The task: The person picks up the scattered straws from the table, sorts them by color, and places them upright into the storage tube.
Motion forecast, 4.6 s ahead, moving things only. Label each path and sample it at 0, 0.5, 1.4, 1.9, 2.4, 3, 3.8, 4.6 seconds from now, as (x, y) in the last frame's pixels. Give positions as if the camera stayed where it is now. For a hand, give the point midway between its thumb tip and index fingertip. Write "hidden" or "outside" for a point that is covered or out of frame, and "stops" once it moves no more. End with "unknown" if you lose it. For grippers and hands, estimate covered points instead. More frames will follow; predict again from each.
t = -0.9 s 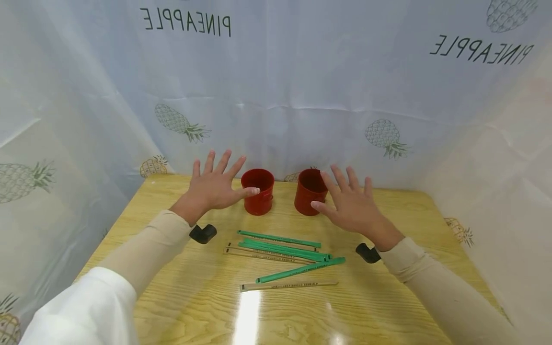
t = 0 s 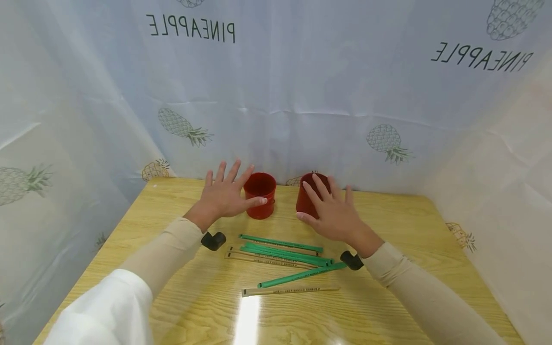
green wrapped straw: (281, 242) (281, 242) (281, 242) (281, 242) (281, 242) (281, 242) (279, 243) (283, 228)

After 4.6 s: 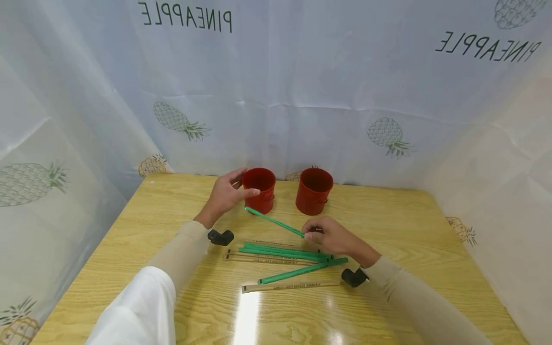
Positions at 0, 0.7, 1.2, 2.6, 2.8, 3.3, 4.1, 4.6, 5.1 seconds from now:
green wrapped straw: (283, 225) (287, 185) (280, 168) (254, 142) (251, 149) (246, 158) (245, 183) stops
right hand: (304, 238) (294, 212) (283, 196) (256, 167) (253, 171) (252, 181) (265, 188) (293, 221) (322, 261)

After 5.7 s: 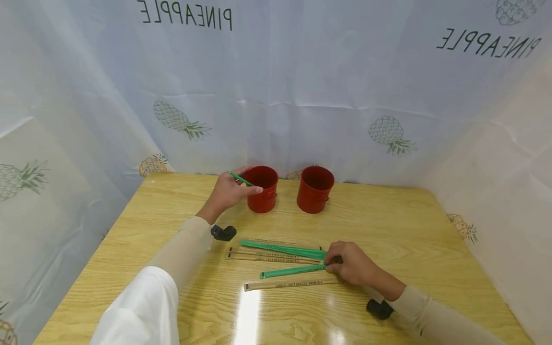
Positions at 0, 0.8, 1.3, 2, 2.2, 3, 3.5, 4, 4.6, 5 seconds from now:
green wrapped straw: (304, 269) (306, 224) (289, 171) (267, 144) (262, 142) (247, 155) (237, 174) (244, 182) stops
right hand: (326, 271) (324, 244) (292, 198) (268, 172) (262, 169) (252, 176) (254, 182) (268, 186) (305, 249) (317, 260)

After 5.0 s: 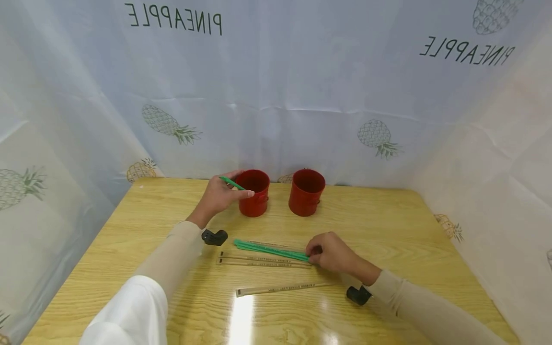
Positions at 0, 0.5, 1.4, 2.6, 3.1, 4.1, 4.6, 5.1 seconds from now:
green wrapped straw: (279, 252) (275, 259) (288, 208) (261, 144) (247, 144) (233, 183) stops
right hand: (309, 262) (307, 264) (299, 243) (261, 180) (251, 176) (246, 186) (252, 190) (271, 215)

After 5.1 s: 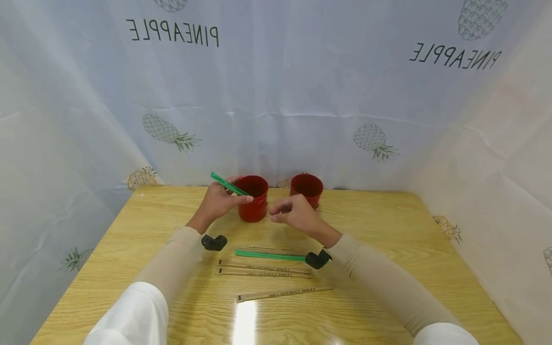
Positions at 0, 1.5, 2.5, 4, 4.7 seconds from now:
green wrapped straw: (279, 257) (281, 255) (281, 208) (244, 155) (237, 189)
right hand: (270, 219) (305, 261) (294, 231) (250, 179) (247, 183)

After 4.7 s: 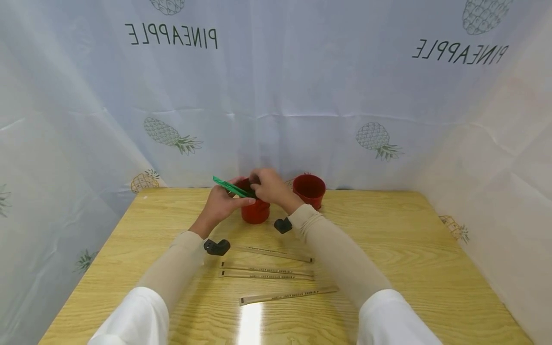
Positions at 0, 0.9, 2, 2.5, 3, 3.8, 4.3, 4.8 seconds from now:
brown paper-wrapped straw: (288, 296) (288, 296) (288, 296) (291, 298) (294, 305) (314, 228) (323, 197) (323, 172)
left hand: (248, 188) (240, 207) (298, 195) (305, 182) stops
right hand: (248, 185) (281, 218) (314, 278) (316, 302) (324, 305) (325, 258) (324, 225) (321, 199)

